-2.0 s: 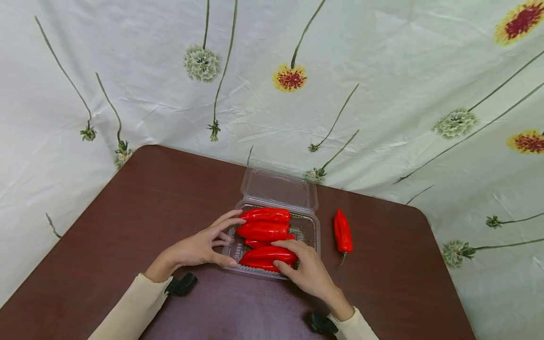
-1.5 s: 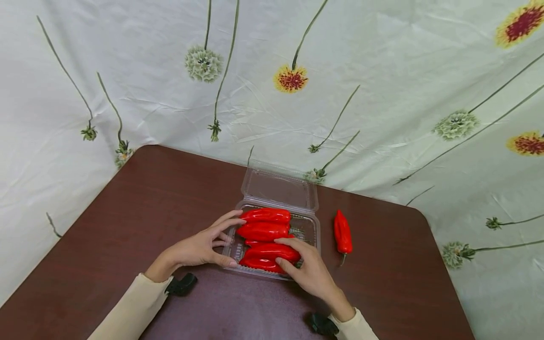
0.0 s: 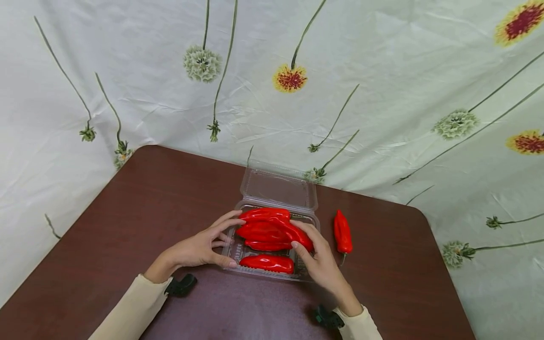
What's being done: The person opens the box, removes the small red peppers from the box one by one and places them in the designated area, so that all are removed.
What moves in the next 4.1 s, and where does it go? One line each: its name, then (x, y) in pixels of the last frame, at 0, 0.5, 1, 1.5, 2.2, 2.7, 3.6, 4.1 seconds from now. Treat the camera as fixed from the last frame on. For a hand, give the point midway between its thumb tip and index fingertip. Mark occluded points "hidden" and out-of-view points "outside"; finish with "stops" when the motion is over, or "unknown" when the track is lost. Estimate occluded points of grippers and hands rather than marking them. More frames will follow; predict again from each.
small red pepper: (291, 232) (311, 223) (335, 221) (355, 220) (362, 226) (360, 231) stops
right hand: (281, 233) (296, 226) (315, 222) (335, 220) (345, 225) stops

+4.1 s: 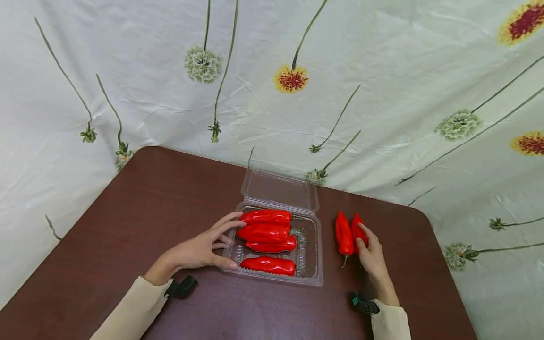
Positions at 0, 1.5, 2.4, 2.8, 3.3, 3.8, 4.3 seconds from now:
right hand: (347, 230) (349, 229) (342, 223) (329, 224) (306, 230) (282, 242) (264, 255)

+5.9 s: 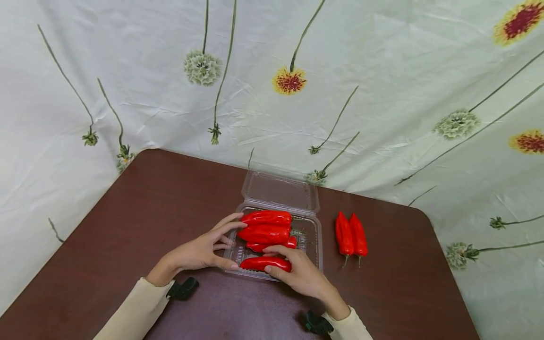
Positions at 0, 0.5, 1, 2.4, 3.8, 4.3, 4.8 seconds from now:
small red pepper: (267, 263) (270, 261) (274, 254) (304, 234) (360, 221) (373, 225) (377, 231)
right hand: (253, 260) (256, 258) (260, 252) (289, 230) (342, 220) (358, 222) (362, 226)

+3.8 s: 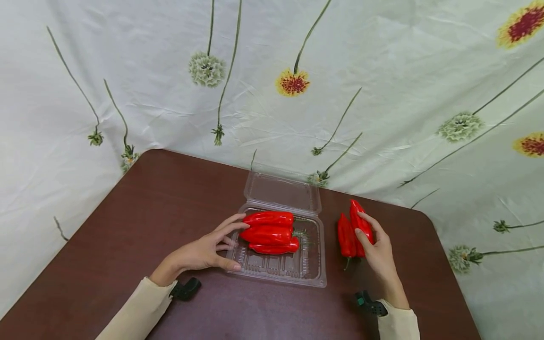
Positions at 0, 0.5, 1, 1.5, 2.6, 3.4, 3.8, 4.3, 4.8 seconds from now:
small red pepper: (362, 223) (376, 227) (379, 232) (379, 235) (375, 237) stops
right hand: (345, 221) (360, 223) (364, 228) (365, 230) (362, 233) (362, 232) (363, 232) (366, 230) (360, 224)

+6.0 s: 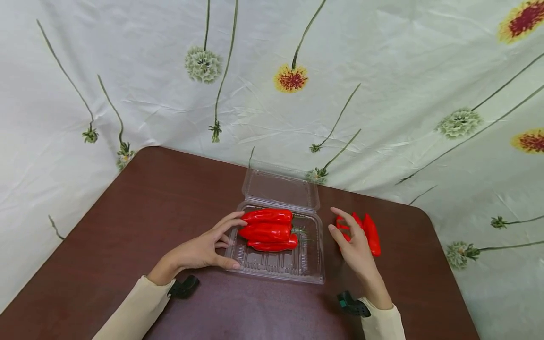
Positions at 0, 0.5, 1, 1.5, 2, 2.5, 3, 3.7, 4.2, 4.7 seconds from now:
small red pepper: (266, 232) (266, 232) (266, 232) (265, 233) (265, 235) (265, 236) (269, 237) (272, 235) (278, 232) (290, 226)
right hand: (319, 217) (288, 221) (264, 229) (256, 231) (255, 234) (255, 238) (258, 237) (263, 235) (268, 232) (277, 225)

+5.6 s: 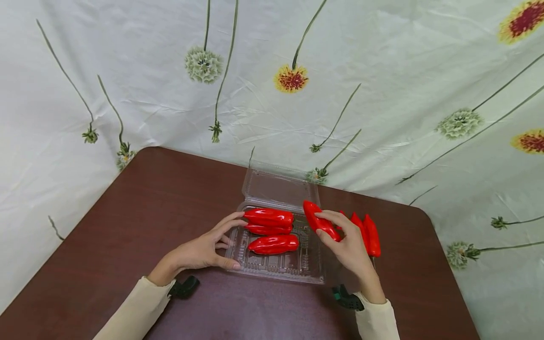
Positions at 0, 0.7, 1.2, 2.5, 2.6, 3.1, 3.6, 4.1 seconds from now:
small red pepper: (321, 222) (362, 225) (380, 224) (392, 240) (391, 240) (388, 239) (386, 238) (384, 237)
right hand: (306, 223) (348, 222) (366, 222) (378, 233) stops

